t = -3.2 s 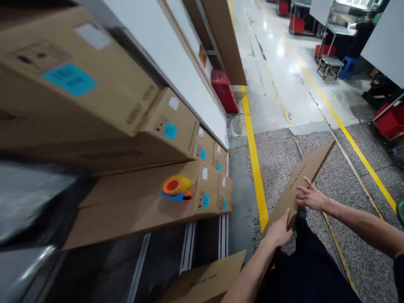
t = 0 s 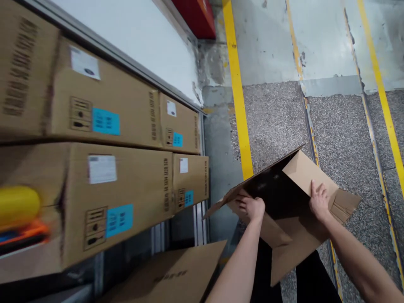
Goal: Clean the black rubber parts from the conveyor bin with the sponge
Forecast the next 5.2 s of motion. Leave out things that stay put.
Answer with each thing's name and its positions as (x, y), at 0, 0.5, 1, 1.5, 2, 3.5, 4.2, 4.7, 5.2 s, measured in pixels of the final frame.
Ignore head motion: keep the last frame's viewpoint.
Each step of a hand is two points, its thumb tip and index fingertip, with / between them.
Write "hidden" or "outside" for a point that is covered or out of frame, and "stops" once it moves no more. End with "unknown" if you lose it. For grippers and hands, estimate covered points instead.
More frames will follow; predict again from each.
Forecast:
brown cardboard box: (284, 210) (284, 203) (264, 185) (268, 182) (275, 191) (279, 181) (277, 180) (268, 178) (263, 182)
orange and blue tape dispenser: (20, 221) (20, 221) (20, 221) (20, 221) (20, 221) (20, 221) (20, 221) outside (157, 211)
left hand: (264, 197)/(246, 189) (275, 203)/(277, 189) (298, 190)/(307, 181) (270, 176)/(259, 158) (284, 196)/(275, 186) (228, 196)/(226, 187) (215, 212)/(209, 198) (201, 218)/(200, 206) (191, 217)/(194, 205)
right hand: (312, 196)/(314, 181) (354, 199)/(357, 189) (323, 184)/(333, 180) (294, 171)/(303, 167) (302, 180)/(305, 174) (265, 182)/(266, 171) (123, 215)/(137, 207) outside (55, 259)/(59, 240)

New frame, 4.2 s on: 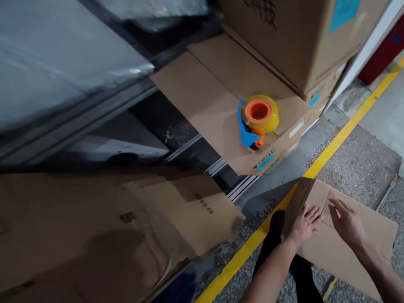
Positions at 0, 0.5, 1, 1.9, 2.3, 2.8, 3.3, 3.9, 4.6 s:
brown cardboard box: (341, 236) (333, 224) (325, 223) (338, 221) stops
orange and blue tape dispenser: (258, 120) (263, 128) (326, 210) (328, 232) (325, 230) (331, 232) (328, 231) (322, 236) (320, 228)
left hand: (320, 232)/(324, 216) (305, 224)/(312, 214) (303, 217)/(311, 210) (320, 224)/(326, 219) (315, 214)/(317, 216) (315, 216)/(318, 216) (314, 216)/(317, 218) (305, 214)/(306, 216) (279, 195)/(277, 196)
right hand: (334, 208)/(327, 201) (187, 84)/(215, 100) (300, 206)/(301, 191) (333, 236)/(333, 224) (330, 232)/(328, 220) (331, 234)/(333, 222) (330, 233)/(329, 222) (329, 235)/(326, 224) (326, 228)/(321, 217)

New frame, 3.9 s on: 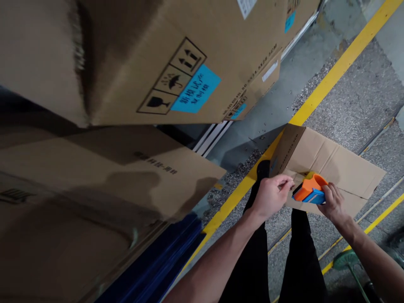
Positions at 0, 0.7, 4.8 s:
orange and blue tape dispenser: (311, 190) (309, 184) (350, 202)
left hand: (292, 182)/(294, 184) (251, 153)/(248, 155) (363, 205)/(364, 194)
right hand: (321, 196)/(319, 186) (319, 191)/(315, 179) (363, 210)/(364, 209)

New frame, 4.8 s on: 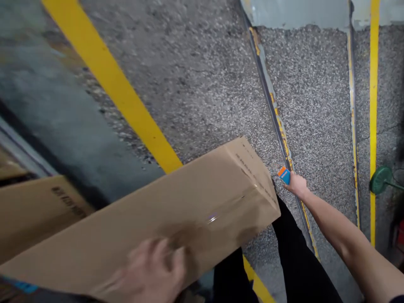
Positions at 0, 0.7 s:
brown cardboard box: (164, 223) (256, 200)
orange and blue tape dispenser: (285, 175) (300, 200)
left hand: (205, 237)/(195, 220) (288, 194)/(276, 184)
right hand: (285, 184)/(292, 176) (293, 216)/(306, 195)

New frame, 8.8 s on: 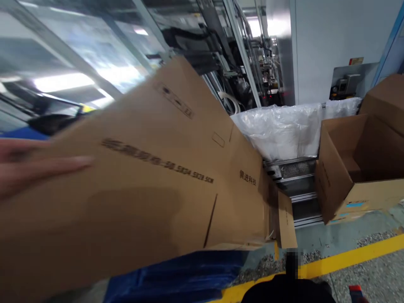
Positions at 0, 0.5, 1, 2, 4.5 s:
orange and blue tape dispenser: (342, 261) (351, 262) (382, 186) (363, 184) hidden
brown cardboard box: hidden hidden hidden (301, 253) outside

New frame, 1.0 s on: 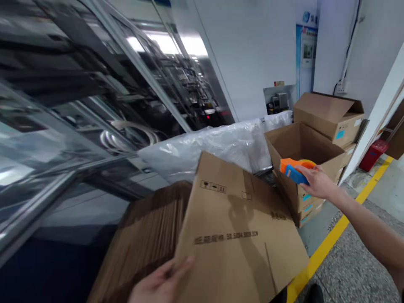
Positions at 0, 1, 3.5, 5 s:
brown cardboard box: hidden (259, 261) (348, 268) (332, 281)
right hand: (303, 185)/(295, 170) (299, 230)/(299, 216) (335, 302)/(339, 296) outside

